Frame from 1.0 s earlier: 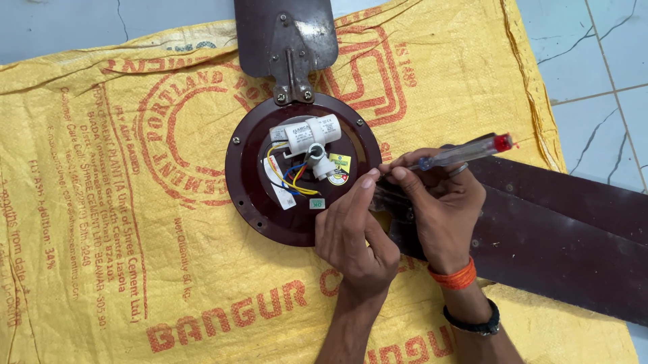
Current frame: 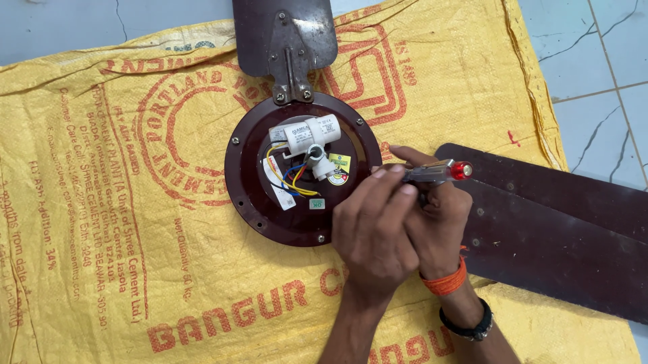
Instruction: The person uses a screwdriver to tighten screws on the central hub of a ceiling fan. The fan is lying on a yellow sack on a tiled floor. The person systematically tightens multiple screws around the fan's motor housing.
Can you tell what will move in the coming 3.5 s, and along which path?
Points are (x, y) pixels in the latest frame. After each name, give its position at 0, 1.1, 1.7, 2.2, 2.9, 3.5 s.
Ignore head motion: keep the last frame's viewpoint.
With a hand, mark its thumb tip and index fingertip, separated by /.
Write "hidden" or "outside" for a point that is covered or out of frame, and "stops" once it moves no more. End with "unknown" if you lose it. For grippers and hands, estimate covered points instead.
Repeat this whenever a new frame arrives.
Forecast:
clear screwdriver with red cap: (433, 174) (419, 169) (418, 156) (412, 144) (422, 151) (420, 152)
left hand: (398, 204)/(406, 185) (364, 223)/(370, 192) (399, 194)/(410, 165) (394, 194)/(403, 159) (396, 204)/(404, 172) (333, 204)/(349, 182)
right hand: (391, 185)/(399, 151) (394, 177)/(391, 170) (397, 180)/(398, 170) (405, 169)/(411, 151) (415, 158)/(453, 113) (408, 148)/(430, 122)

